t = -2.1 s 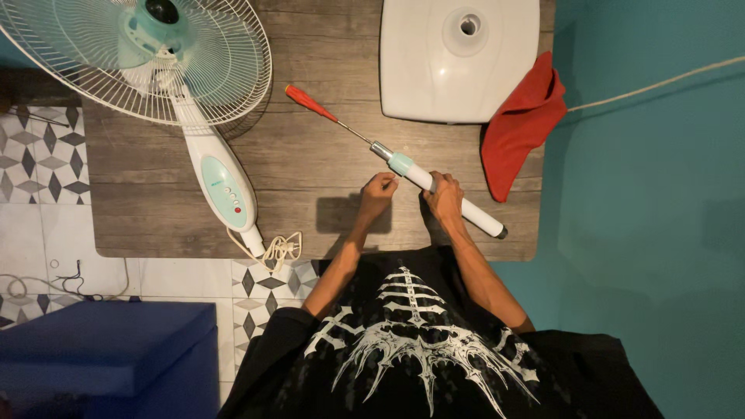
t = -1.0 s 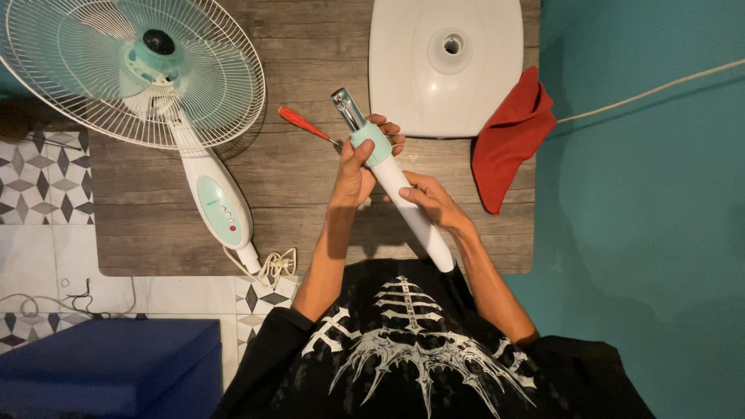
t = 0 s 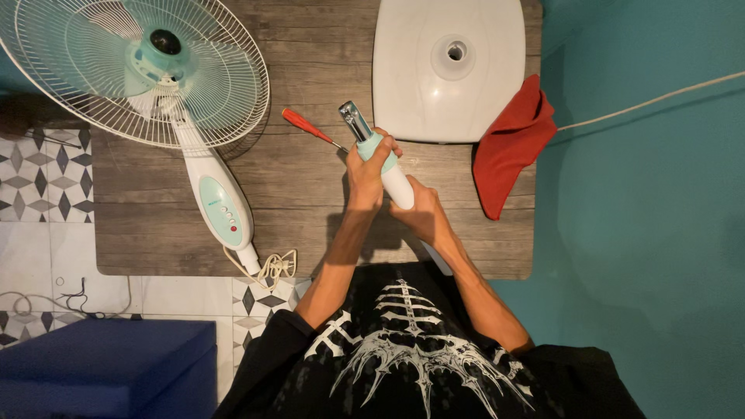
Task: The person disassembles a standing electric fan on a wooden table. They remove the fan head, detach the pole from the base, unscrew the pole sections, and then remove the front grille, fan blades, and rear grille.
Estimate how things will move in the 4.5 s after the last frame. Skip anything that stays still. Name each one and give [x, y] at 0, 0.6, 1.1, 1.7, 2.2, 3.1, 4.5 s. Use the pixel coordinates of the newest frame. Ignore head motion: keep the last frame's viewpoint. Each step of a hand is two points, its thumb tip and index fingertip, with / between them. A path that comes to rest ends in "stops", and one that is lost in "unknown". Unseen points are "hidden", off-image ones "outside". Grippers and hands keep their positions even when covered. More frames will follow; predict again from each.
white fan pole with chrome tip: [399, 189] [400, 185] [410, 183] [402, 175] [413, 153] [413, 191] [426, 185]
mint green pole collar: [377, 152] [383, 143] [392, 147] [387, 134] [391, 117] [392, 160] [405, 152]
left hand: [391, 141]/[389, 140] [400, 130]/[396, 130] [406, 143]/[406, 128] [400, 124]/[402, 126] [406, 108]/[399, 109] [406, 152]/[404, 140] [407, 167]/[396, 136]
right hand: [391, 203]/[395, 189] [383, 192]/[395, 187] [401, 209]/[405, 206] [393, 193]/[394, 181] [400, 165]/[415, 146] [403, 202]/[404, 182] [415, 194]/[421, 176]

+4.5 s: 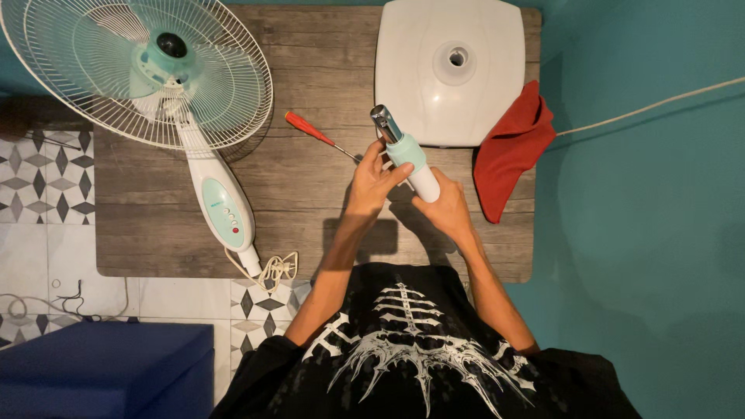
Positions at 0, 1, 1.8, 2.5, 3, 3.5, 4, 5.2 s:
left hand: [408, 169]/[398, 139] [407, 167]/[400, 141] [404, 162]/[404, 134] [402, 165]/[403, 140] [394, 163]/[393, 138] [395, 168]/[396, 139] [402, 164]/[405, 136] [398, 170]/[395, 142]

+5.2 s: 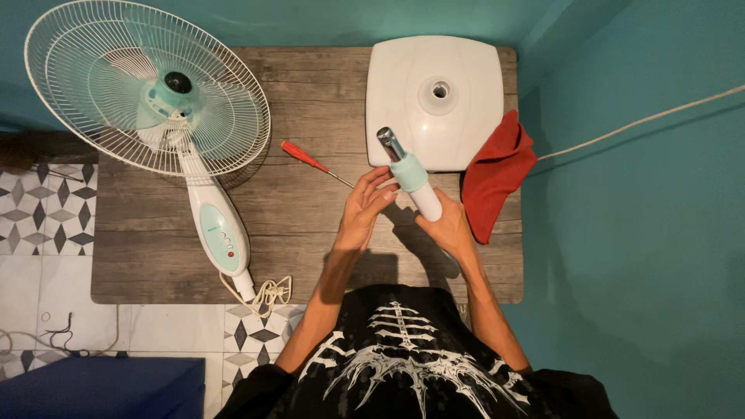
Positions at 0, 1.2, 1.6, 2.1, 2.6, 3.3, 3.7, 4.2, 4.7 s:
white fan pole with chrome tip: [428, 205] [420, 212] [416, 212] [417, 213] [402, 190] [363, 142] [356, 126] [353, 118] [353, 109]
mint green pole collar: [409, 173] [396, 181] [384, 173] [356, 152] [294, 130] [281, 128] [287, 135] [288, 123] [297, 111]
left hand: [389, 194]/[386, 169] [392, 190]/[392, 171] [385, 180]/[378, 162] [355, 161]/[347, 144] [305, 145]/[300, 132] [313, 157]/[314, 151] [314, 171]/[313, 164] [315, 165]/[312, 160] [323, 152]/[318, 144]
right hand: [419, 214]/[424, 199] [412, 222]/[418, 207] [411, 224]/[416, 212] [411, 225]/[417, 212] [397, 203]/[404, 188] [365, 151]/[377, 142] [357, 139]/[378, 128] [356, 133]/[375, 122] [360, 131]/[374, 121]

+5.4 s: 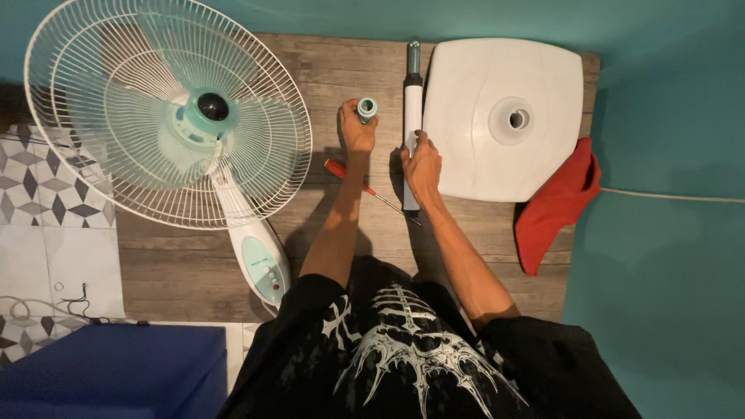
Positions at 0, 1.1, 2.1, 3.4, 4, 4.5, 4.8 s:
white fan pole with chrome tip: [413, 129] [396, 177] stops
mint green pole collar: [367, 111] [362, 153] stops
red-handled screwdriver: [369, 191] [377, 217] [428, 241] [427, 286] stops
white and mint fan head with grille and control housing: [204, 157] [204, 157] [204, 157] [227, 158] [219, 163] [235, 179] [239, 182]
left hand: [377, 117]/[357, 103] [365, 203]/[363, 193] [378, 231]/[373, 219] [263, 200]/[256, 187] [255, 195]/[259, 176] [266, 203]/[275, 196] [280, 215]/[288, 208]
right hand: [406, 148]/[416, 132] [389, 216]/[387, 209] [442, 231]/[441, 226] [291, 248]/[311, 219] [286, 261]/[314, 222] [316, 271]/[340, 228] [344, 272]/[361, 228]

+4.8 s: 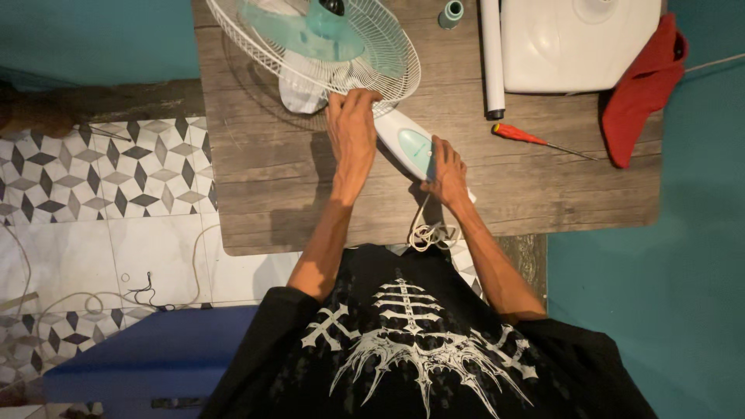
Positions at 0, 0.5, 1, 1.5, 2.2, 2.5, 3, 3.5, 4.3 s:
white and mint fan head with grille and control housing: [332, 70] [362, 91] [372, 84] [372, 75] [361, 98] [357, 112] [341, 130] [344, 125] [342, 104]
left hand: [372, 106]/[379, 96] [426, 146]/[429, 134] [338, 93]/[325, 71] [329, 108]/[319, 72] [351, 122]/[334, 97] [364, 131]/[335, 93] [349, 143]/[320, 109] [351, 139]/[330, 101] [347, 133]/[339, 81]
right hand: [423, 189]/[437, 137] [463, 200]/[473, 149] [462, 111]/[448, 109] [440, 118]/[448, 93] [442, 148]/[463, 108] [445, 159]/[462, 108] [432, 147]/[454, 114] [347, 131]/[354, 99] [344, 118]/[351, 87]

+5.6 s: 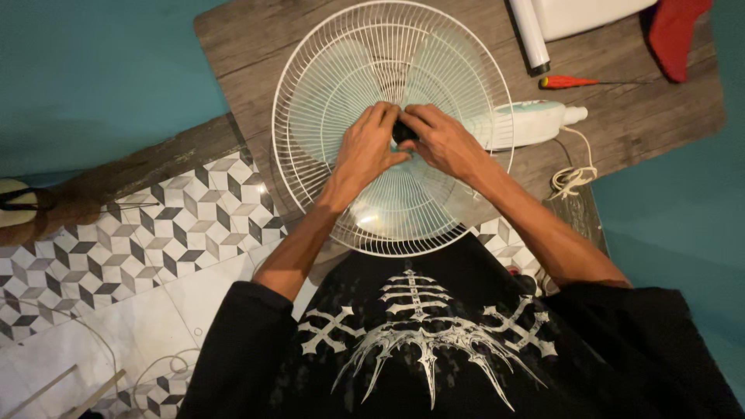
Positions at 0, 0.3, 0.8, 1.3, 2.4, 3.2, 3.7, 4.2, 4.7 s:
right hand: [403, 149]/[400, 113] [400, 141]/[406, 111] [402, 144]/[404, 122] [407, 142]/[413, 113] [410, 140]/[413, 113] [391, 120]/[420, 114] [393, 127]/[410, 113] [395, 131]/[408, 115] [424, 153]/[438, 151]

